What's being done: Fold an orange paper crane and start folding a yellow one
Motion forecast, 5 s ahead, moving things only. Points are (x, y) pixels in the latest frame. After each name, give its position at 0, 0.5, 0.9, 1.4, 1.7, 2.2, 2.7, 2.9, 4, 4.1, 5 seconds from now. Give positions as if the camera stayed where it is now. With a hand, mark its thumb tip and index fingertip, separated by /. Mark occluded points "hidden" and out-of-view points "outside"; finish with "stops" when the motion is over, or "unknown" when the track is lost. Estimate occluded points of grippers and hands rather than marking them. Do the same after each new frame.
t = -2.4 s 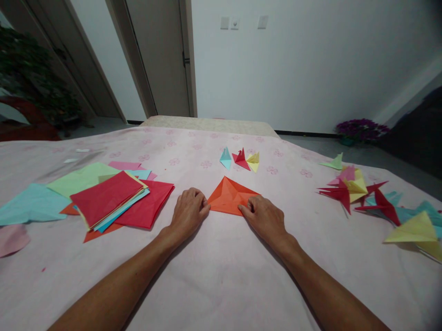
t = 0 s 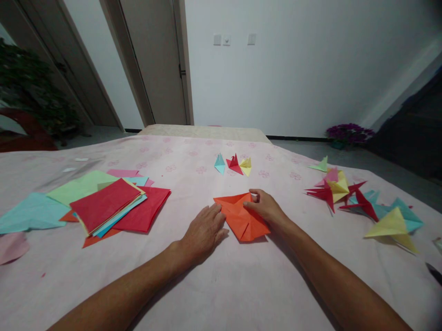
left hand: (227, 231)/(227, 219) (227, 224)/(228, 212) (226, 224)/(227, 209) (223, 223)/(225, 209) (224, 223)/(225, 209) (224, 224)/(223, 210) (228, 229)/(229, 209) (228, 229)/(229, 210) (232, 224)/(226, 201) (230, 223)/(222, 200) (220, 203)/(224, 205)
right hand: (247, 203)/(249, 192) (246, 206)/(239, 199) (244, 207)/(238, 208) (245, 214)/(233, 212) (245, 214)/(233, 212) (247, 216)/(233, 213) (246, 218)/(236, 216) (245, 213)/(238, 205) (246, 220)/(247, 222) (254, 217)/(249, 218) unknown

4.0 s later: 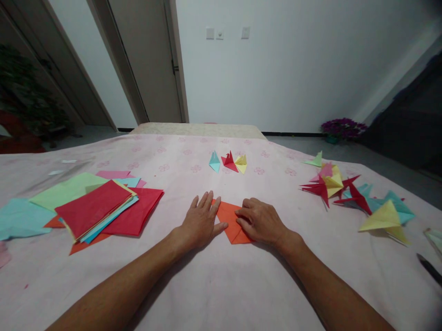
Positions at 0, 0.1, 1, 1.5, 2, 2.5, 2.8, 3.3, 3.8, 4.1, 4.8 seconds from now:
orange origami paper: (233, 223) (235, 223) (232, 207) (219, 213) (219, 209) (225, 206) (220, 207) (220, 208) (220, 207) (221, 207) (234, 222)
left hand: (227, 223)/(221, 199) (225, 222)/(216, 199) (214, 203)/(218, 204) (208, 195)/(210, 197) (209, 192)/(210, 190) (209, 220)/(215, 213) (202, 217)/(204, 220) (199, 213)/(197, 216) (206, 223)/(210, 224) (207, 230)/(217, 222) (223, 241)/(225, 222)
right hand: (240, 218)/(242, 221) (249, 216)/(244, 217) unknown

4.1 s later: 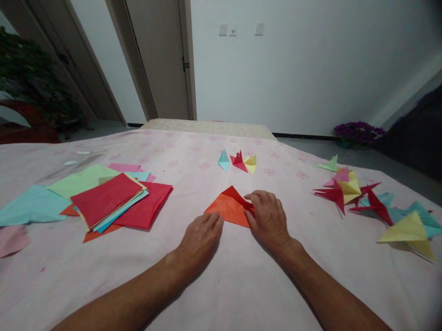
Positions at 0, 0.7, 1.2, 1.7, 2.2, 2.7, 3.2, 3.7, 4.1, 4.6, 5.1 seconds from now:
orange origami paper: (231, 207) (244, 222) (243, 224) (241, 228) (240, 230) (240, 230) (241, 230) (242, 230) (245, 233) (248, 229) (243, 206)
left hand: (217, 229)/(226, 221) (232, 241)/(234, 221) (232, 239)/(236, 222) (227, 230)/(232, 217) (226, 227)/(229, 215) (225, 220)/(225, 205) (227, 222)/(225, 209) (238, 239)/(237, 211) (246, 260)/(244, 222) (252, 272)/(258, 242) (222, 218)/(224, 206)
right hand: (249, 208)/(247, 198) (257, 211)/(252, 208) (247, 207)/(242, 191) (250, 214)/(234, 210) (253, 221)/(234, 215) (254, 221)/(235, 217) (257, 221)/(240, 220) (257, 222)/(243, 222) (259, 220)/(245, 220) (254, 210)/(245, 208) (267, 206)/(261, 184)

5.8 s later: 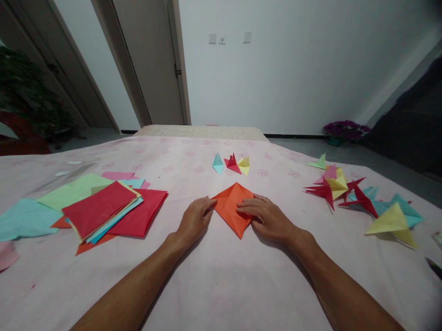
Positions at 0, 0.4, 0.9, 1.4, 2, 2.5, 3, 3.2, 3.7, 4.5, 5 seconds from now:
orange origami paper: (234, 208) (231, 206) (228, 208) (231, 209) (229, 209) (227, 207) (225, 205) (226, 206) (224, 204) stops
left hand: (212, 209)/(218, 202) (208, 210)/(214, 203) (207, 209)/(212, 204) (205, 210)/(211, 206) (205, 199)/(205, 191) (205, 205)/(208, 198) unknown
right hand: (255, 218)/(236, 212) (250, 218)/(241, 217) (241, 222)/(233, 216) (253, 221)/(243, 221) (241, 225)/(237, 228) (244, 224)/(235, 223) (226, 237)/(225, 234) (229, 230)/(228, 231) (235, 223)/(234, 224) (238, 218)/(239, 222) (240, 210)/(249, 220)

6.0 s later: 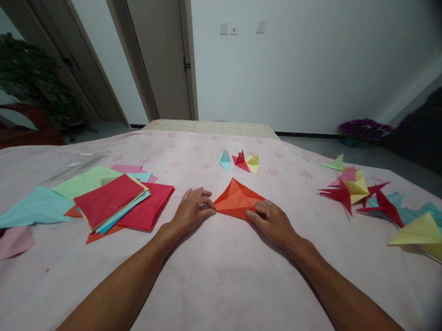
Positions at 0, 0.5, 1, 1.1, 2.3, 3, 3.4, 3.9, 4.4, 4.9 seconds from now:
orange origami paper: (235, 200) (236, 201) (238, 201) (237, 200) (245, 215) (243, 222) (241, 222) (242, 223) (241, 222) (238, 221)
left hand: (214, 211)/(213, 210) (214, 208)/(211, 210) (221, 214)/(228, 212) (230, 225)/(237, 219) (234, 231)/(238, 221) (230, 220)/(232, 215) (226, 214)/(225, 213) (226, 214)/(227, 204) (227, 215)/(226, 212) (234, 224)/(230, 206)
right hand: (249, 211)/(258, 223) (251, 209)/(261, 219) (253, 207)/(257, 192) (253, 207)/(256, 190) (253, 203)/(254, 191) (247, 208)/(241, 206) (245, 213)/(236, 211) (247, 215)/(236, 213) (254, 215)/(242, 214) (243, 209)/(237, 204)

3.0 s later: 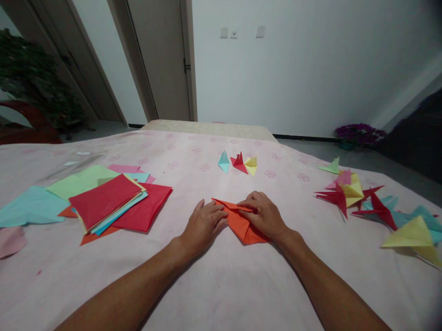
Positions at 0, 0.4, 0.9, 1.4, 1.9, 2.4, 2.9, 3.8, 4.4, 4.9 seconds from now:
orange origami paper: (240, 223) (239, 224) (240, 225) (239, 223) (235, 222) (233, 221) (246, 225) (230, 219) (221, 218) (217, 216)
left hand: (227, 221)/(230, 217) (223, 216)/(223, 215) (223, 215)/(225, 205) (225, 216)/(224, 213) (232, 226)/(228, 207) (233, 231)/(234, 206) (235, 269)/(252, 250) (217, 218)/(213, 202) (204, 205)/(197, 189) (195, 203)/(200, 200)
right hand: (244, 210)/(238, 208) (242, 215)/(233, 213) (245, 217)/(234, 215) (251, 216)/(240, 216) (240, 210)/(235, 206) (236, 221)/(235, 202) (260, 226)/(241, 205) (247, 195)/(242, 200) (232, 218)/(229, 212) unknown

